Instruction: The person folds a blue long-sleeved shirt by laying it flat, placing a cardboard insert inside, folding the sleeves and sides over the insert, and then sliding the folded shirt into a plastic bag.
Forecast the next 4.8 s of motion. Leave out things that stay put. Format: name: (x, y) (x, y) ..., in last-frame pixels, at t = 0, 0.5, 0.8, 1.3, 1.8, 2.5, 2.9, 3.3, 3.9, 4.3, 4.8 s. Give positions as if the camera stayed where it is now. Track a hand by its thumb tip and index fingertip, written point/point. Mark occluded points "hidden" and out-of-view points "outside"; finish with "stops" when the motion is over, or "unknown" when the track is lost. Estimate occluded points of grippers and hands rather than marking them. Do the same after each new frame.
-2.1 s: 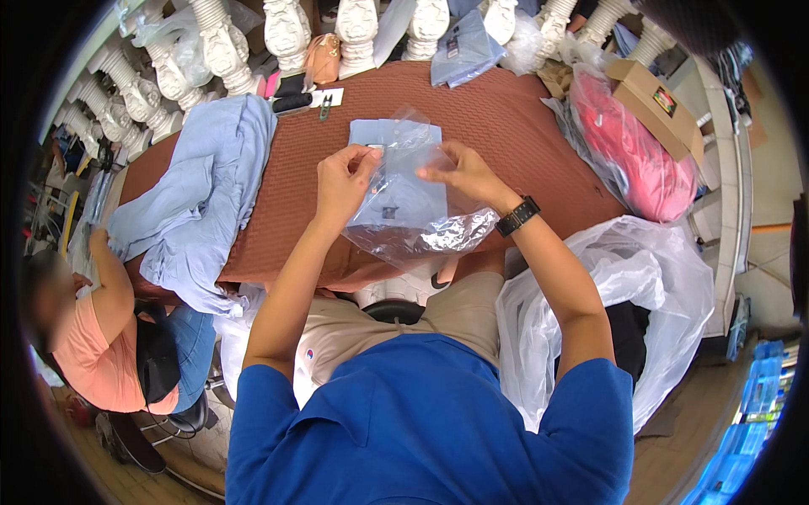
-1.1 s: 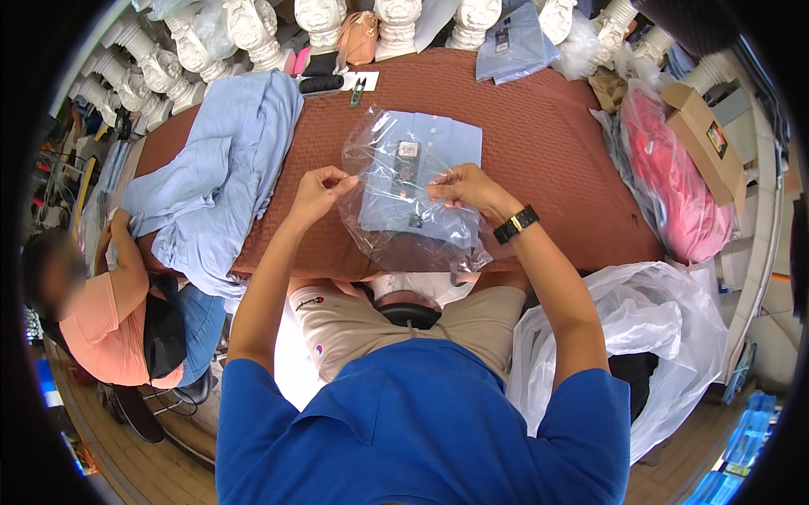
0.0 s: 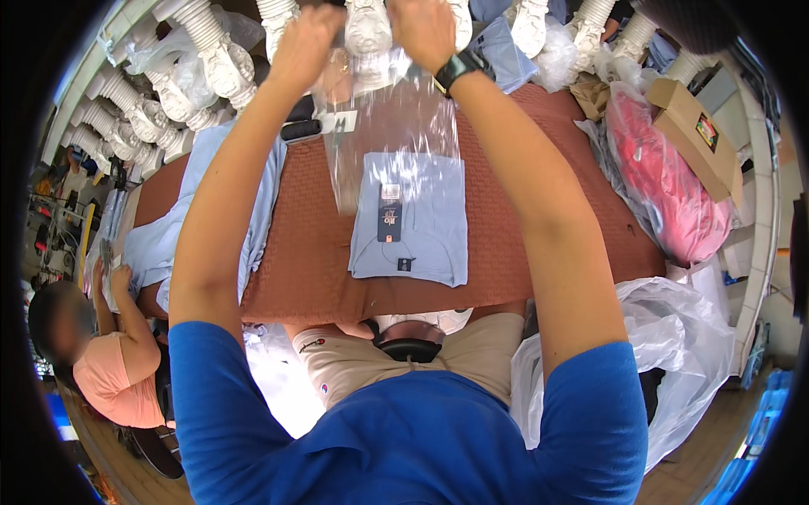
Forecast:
folded light blue shirt: (411, 215) (411, 215) (409, 216) (412, 217) (424, 224) (421, 228) (425, 227) (421, 229) stops
clear plastic garment bag: (389, 133) (383, 135) (387, 126) (394, 125) (396, 125) (402, 143) (398, 145) (413, 141) stops
left hand: (331, 42)/(350, 30) (372, 187)/(390, 174) (359, 135)/(379, 109) (376, 137)/(398, 109) (372, 140)/(393, 114) (406, 189)/(436, 162) (415, 174)/(438, 155) (434, 172)/(469, 147) (431, 188)/(466, 167) (419, 190)/(455, 176) (421, 173)/(461, 155)
right hand: (405, 27)/(407, 23) (446, 175)/(473, 154) (431, 202)/(457, 193) (433, 190)/(435, 188) (448, 204)/(444, 190) (452, 191)/(448, 180) (451, 183)/(449, 171) (444, 182)/(448, 160) (447, 190)/(450, 176) (443, 192)/(441, 180) (441, 202)/(446, 176)

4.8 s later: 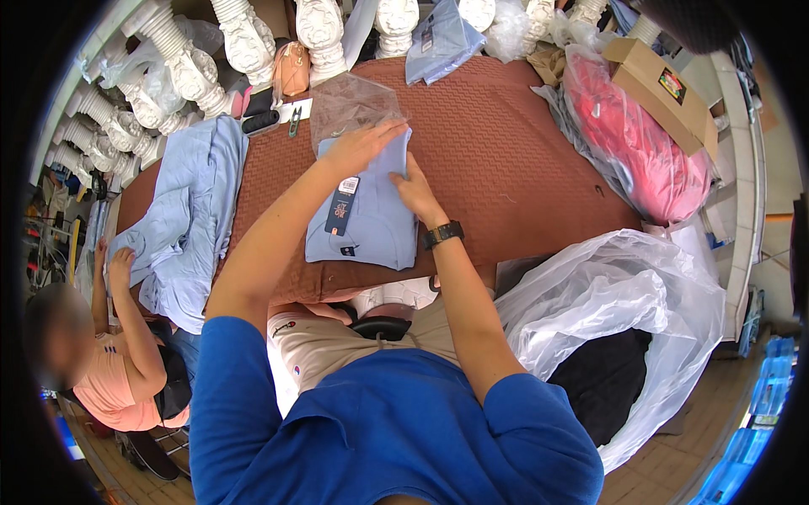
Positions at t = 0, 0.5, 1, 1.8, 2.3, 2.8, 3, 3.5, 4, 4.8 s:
folded light blue shirt: (367, 199) (366, 194) (364, 196) (370, 193) (359, 187) (354, 185) (350, 184) (350, 193) (347, 191) (355, 193)
clear plastic garment bag: (358, 111) (363, 112) (365, 116) (359, 114) (359, 114) (359, 114) (359, 114) (359, 114) (366, 118) (379, 133)
left hand: (371, 147)/(408, 124) (369, 160)/(406, 147) (355, 172)/(392, 158) (333, 233)/(310, 216) (279, 218)/(318, 202) (274, 221)/(308, 198) (280, 217)/(322, 190) (333, 210)/(333, 200) (352, 221)/(351, 202) (355, 223)/(357, 207)
right hand: (393, 173)/(398, 148) (392, 168)/(400, 144) (394, 170)/(399, 165) (401, 205)/(418, 205) (391, 214)/(387, 215) (385, 212)/(381, 214) (380, 214)/(377, 215) (383, 199)/(395, 169) (384, 174)/(370, 151) (381, 198)/(372, 173)

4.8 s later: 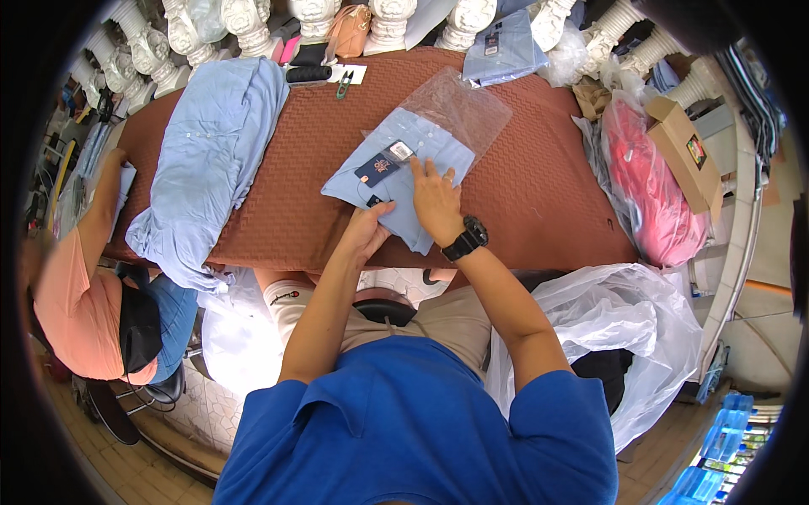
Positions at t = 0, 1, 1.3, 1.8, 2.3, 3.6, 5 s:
folded light blue shirt: (399, 172) (432, 158) (436, 164) (404, 105) (398, 159) stops
clear plastic garment bag: (446, 121) (446, 148) (441, 164) (412, 110) (403, 177) (406, 179) (399, 178)
left hand: (394, 202)/(395, 186) (415, 180)/(421, 174) (420, 185)/(423, 185) (418, 143)/(418, 108) (408, 221)/(423, 190) (413, 212)/(440, 198) (390, 214)/(392, 180)
right hand: (424, 183)/(420, 157) (428, 212)/(423, 180) (419, 233)/(413, 195) (385, 256)/(390, 191) (423, 268)/(434, 260) (443, 219)/(446, 212) (398, 222)/(396, 211)

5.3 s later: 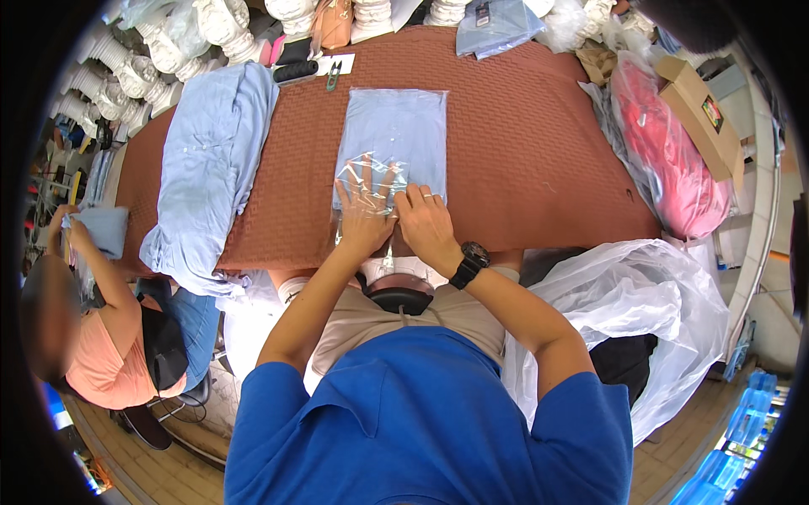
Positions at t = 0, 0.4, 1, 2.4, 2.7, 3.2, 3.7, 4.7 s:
clear plastic garment bag: (391, 165) (393, 164) (397, 165) (409, 148) (412, 145) (416, 143) (406, 151) (395, 167)
left hand: (397, 208)/(389, 167) (406, 202)/(419, 169) (409, 197)/(428, 166) (442, 129)/(444, 111) (450, 126)/(453, 104) (450, 127)/(456, 104) (450, 128)/(452, 107) (437, 148)/(435, 119)
right hand: (407, 211)/(405, 203) (411, 208)/(405, 198) (440, 225)/(463, 189) (424, 199)/(424, 191) (427, 201)/(427, 194) (430, 206)/(428, 197) (428, 206)/(436, 178) (393, 116)/(395, 110)

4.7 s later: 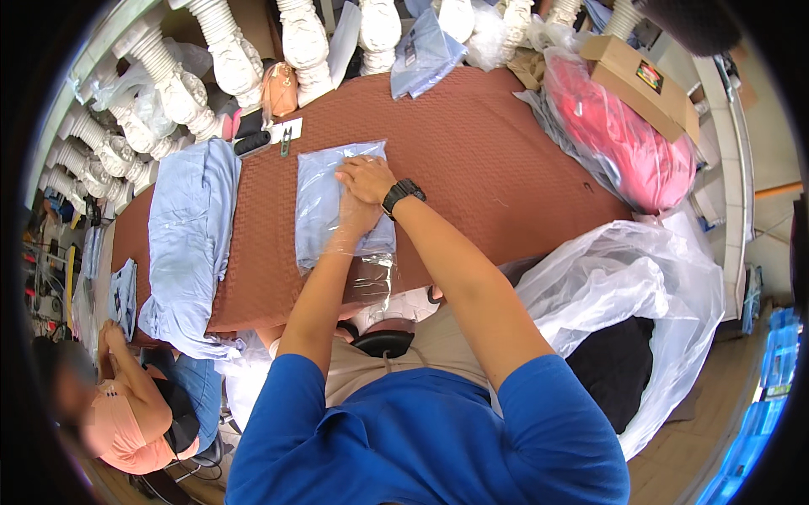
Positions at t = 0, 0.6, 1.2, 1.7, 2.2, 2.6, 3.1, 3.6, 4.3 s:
clear plastic garment bag: (345, 221) (335, 224) (337, 216) (337, 216) (337, 216) (339, 219) (339, 212) (339, 201) (342, 199)
left hand: (386, 195)/(379, 169) (375, 258)/(384, 234) (362, 245)/(374, 212) (369, 248)/(375, 222) (324, 259)/(324, 231) (304, 273)/(303, 245) (309, 268)/(310, 265) (303, 247)/(303, 251) (304, 237)/(306, 240)
right hand: (338, 175)/(341, 168) (333, 180)/(340, 169) (368, 286)/(370, 266) (369, 295)/(375, 269) (387, 234)/(384, 206) (415, 247)/(402, 230) (409, 242)/(404, 238) (403, 222)/(406, 226) (401, 214)/(406, 218)

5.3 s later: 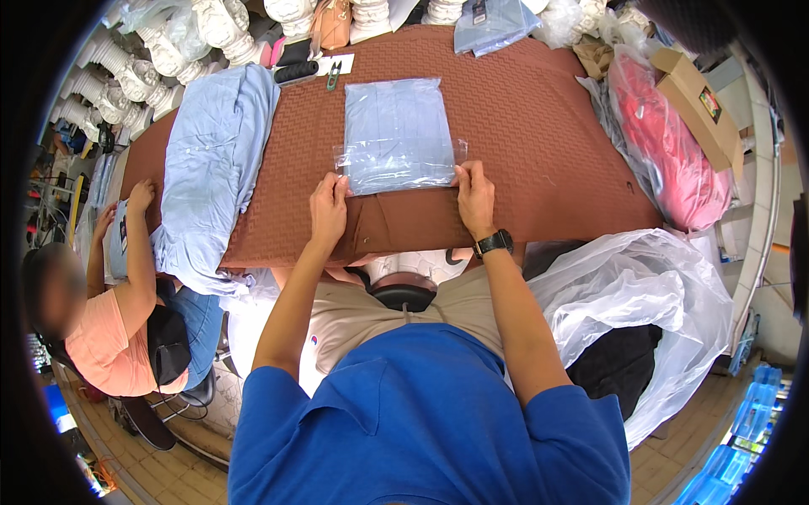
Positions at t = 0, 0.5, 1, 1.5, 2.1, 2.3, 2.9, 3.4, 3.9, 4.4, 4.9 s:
left hand: (346, 178)/(345, 189) (345, 171)/(339, 184) (400, 137)/(389, 108) unknown
right hand: (458, 167)/(462, 170) (454, 162)/(462, 164) (409, 125)/(416, 100) (406, 131)/(408, 109) stops

